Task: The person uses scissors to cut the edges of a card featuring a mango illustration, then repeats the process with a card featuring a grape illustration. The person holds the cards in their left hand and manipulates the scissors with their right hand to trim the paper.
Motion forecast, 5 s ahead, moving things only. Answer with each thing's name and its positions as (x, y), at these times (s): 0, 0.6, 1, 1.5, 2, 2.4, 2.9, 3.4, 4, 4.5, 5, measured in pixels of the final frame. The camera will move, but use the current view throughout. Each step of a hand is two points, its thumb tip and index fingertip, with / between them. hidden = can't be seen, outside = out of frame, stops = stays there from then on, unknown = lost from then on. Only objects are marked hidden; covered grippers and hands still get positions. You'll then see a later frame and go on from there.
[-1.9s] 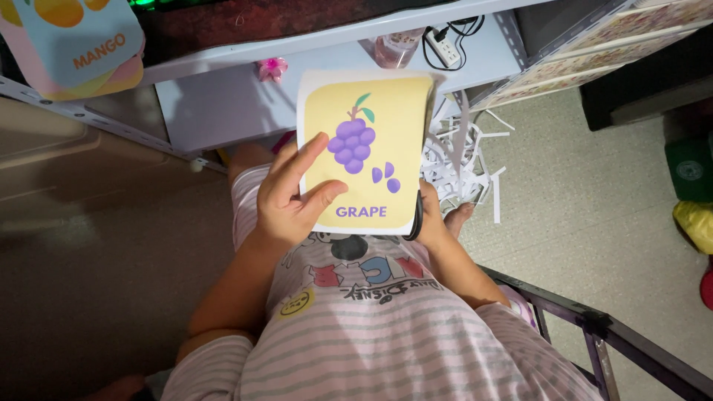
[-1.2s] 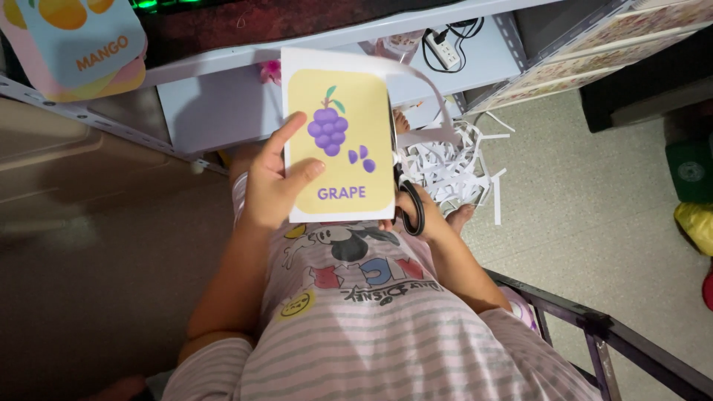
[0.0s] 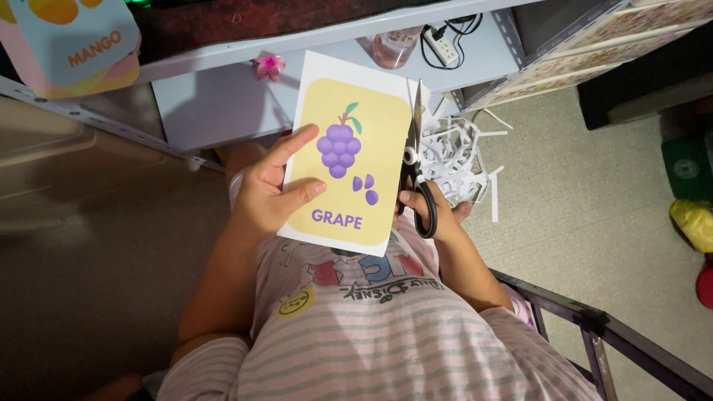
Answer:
yellow grape flashcard: (348, 156) (350, 158) (350, 158) (352, 158) (349, 156) (342, 153) (332, 152) (319, 151) (302, 150) (314, 134) (303, 105)
black-handled scissors: (412, 159) (412, 161) (414, 161) (413, 160) (413, 162) (412, 165) (408, 168) (403, 172) (398, 176) (389, 169) (394, 164)
left hand: (321, 187)/(309, 126) (325, 191)/(314, 130) (325, 191)/(314, 130) (323, 190)/(314, 131) (320, 191)/(312, 131) (314, 189)/(308, 131) (303, 185)/(301, 131) (290, 179)/(290, 127) (273, 170)/(276, 116) (217, 170)/(288, 136) (288, 159)/(187, 141)
right hand: (396, 198)/(392, 206) (395, 196)/(393, 206) (393, 196)/(391, 204) (397, 194)/(395, 206) (399, 197)/(399, 209) (401, 199)/(400, 212) (398, 201)/(401, 214) (397, 206)/(401, 215) (394, 209)/(401, 219) (381, 199)/(385, 214) (381, 194)/(384, 213)

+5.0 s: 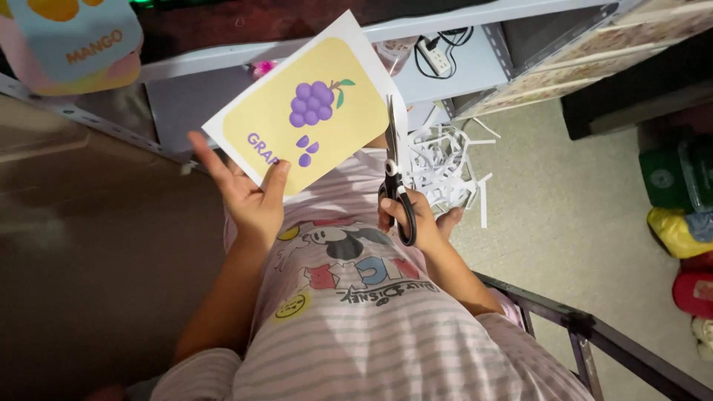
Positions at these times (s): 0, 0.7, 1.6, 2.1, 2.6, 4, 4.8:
yellow grape flashcard: (305, 111) (299, 106) (291, 106) (290, 103) (287, 101) (309, 126) (334, 153)
black-handled scissors: (392, 170) (394, 174) (391, 179) (393, 180) (393, 180) (400, 180) (420, 185)
left hand: (289, 164)/(190, 144) (275, 158)/(246, 133) (265, 149)/(241, 120) (265, 151)/(242, 125) (260, 148)/(235, 120) (275, 166)/(254, 136) (290, 187)/(279, 160)
right hand: (379, 200)/(382, 218) (381, 203)/(386, 222) (382, 208)/(386, 224) (385, 210)/(383, 223) (386, 211)/(386, 226) (386, 212)/(386, 225) (395, 210)/(389, 222)

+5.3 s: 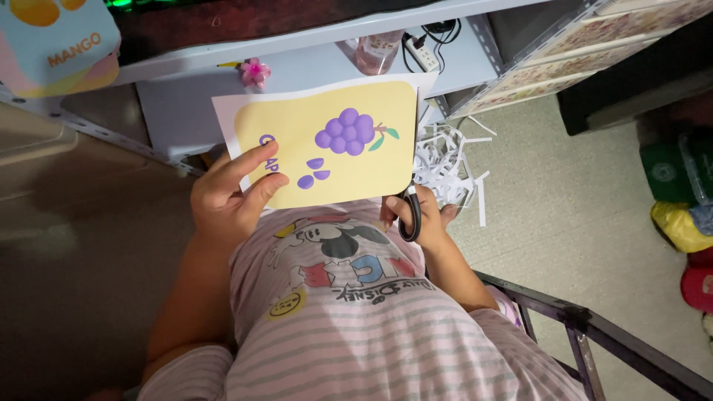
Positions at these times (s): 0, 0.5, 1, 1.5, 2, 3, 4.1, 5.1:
yellow grape flashcard: (325, 143) (341, 132) (371, 135) (309, 110) (311, 117) (317, 120) (305, 110) (286, 85)
black-handled scissors: (411, 178) (417, 168) (407, 174) (401, 174) (405, 170) (410, 166) (402, 167) (397, 172)
left hand: (283, 177)/(270, 151) (244, 128)/(246, 96) (322, 154)/(307, 137) (331, 172)/(277, 125) (334, 182)/(282, 140) (340, 182)/(290, 142) (328, 170)/(277, 131) (304, 147)/(255, 109)
right hand: (384, 200)/(387, 220) (392, 198)/(387, 207) (375, 199)/(378, 204) (378, 211)/(371, 205) (377, 200)/(376, 203) (370, 196)/(369, 196) (378, 197)/(374, 206) (378, 205)/(380, 214)

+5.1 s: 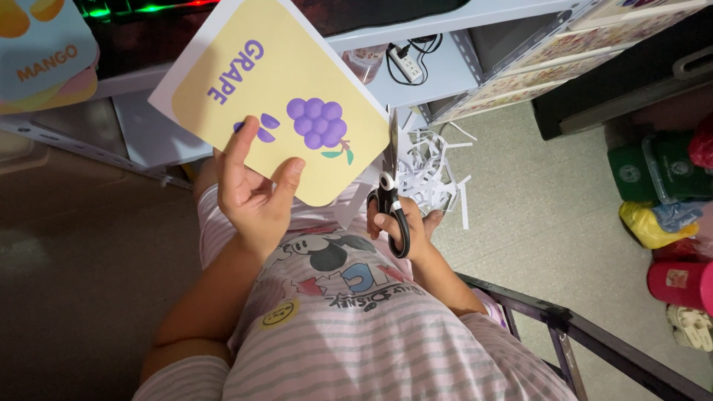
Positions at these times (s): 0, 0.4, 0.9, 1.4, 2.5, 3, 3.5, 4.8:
yellow grape flashcard: (278, 100) (267, 90) (276, 93) (275, 88) (281, 89) (298, 99) (298, 99) (332, 134)
black-handled scissors: (388, 184) (381, 189) (383, 189) (383, 189) (377, 195) (378, 195) (379, 193) (396, 189)
left hand: (297, 162)/(247, 125) (295, 151)/(230, 109) (304, 155)/(244, 113) (296, 148)/(237, 105) (285, 141)/(233, 93) (295, 153)/(251, 105) (297, 152)/(251, 106) (318, 178)/(288, 131)

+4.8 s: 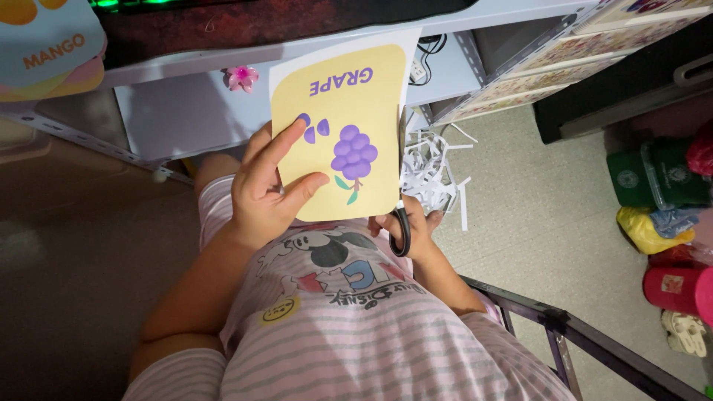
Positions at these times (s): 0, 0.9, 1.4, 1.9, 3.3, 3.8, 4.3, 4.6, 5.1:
yellow grape flashcard: (339, 130) (346, 151) (355, 164) (357, 169) (355, 179) (337, 172) stops
left hand: (324, 174)/(296, 126) (337, 181)/(320, 136) (343, 190)/(331, 145) (345, 193)/(334, 147) (339, 197)/(337, 153) (323, 191)/(322, 146) stops
right hand: (373, 215)/(373, 221) (377, 215)/(373, 219) (381, 213)/(380, 209) (385, 206)/(376, 200) (373, 210)/(381, 213) (379, 215)/(389, 208) (381, 208)/(392, 209) (383, 208)/(389, 210) (386, 209)/(381, 214)

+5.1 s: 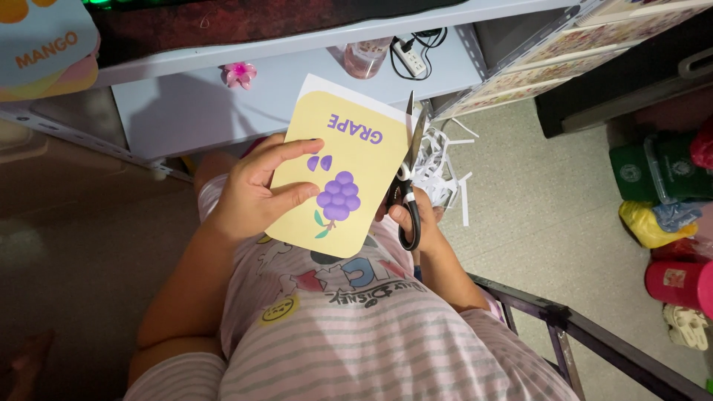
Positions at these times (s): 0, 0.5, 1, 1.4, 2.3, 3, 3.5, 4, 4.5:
yellow grape flashcard: (334, 169) (330, 165) (321, 160) (315, 159) (332, 146) (310, 106) (312, 114) stops
black-handled scissors: (403, 175) (401, 176) (398, 179) (394, 181) (384, 170) (396, 169) (402, 170) stops
left hand: (321, 188)/(320, 145) (312, 185)/(312, 143) (297, 177)/(301, 134) (289, 175)/(294, 130) (307, 169)/(300, 135) (303, 170)/(272, 126) (304, 182)/(274, 140) (305, 186)/(276, 145) (305, 189)/(277, 149)

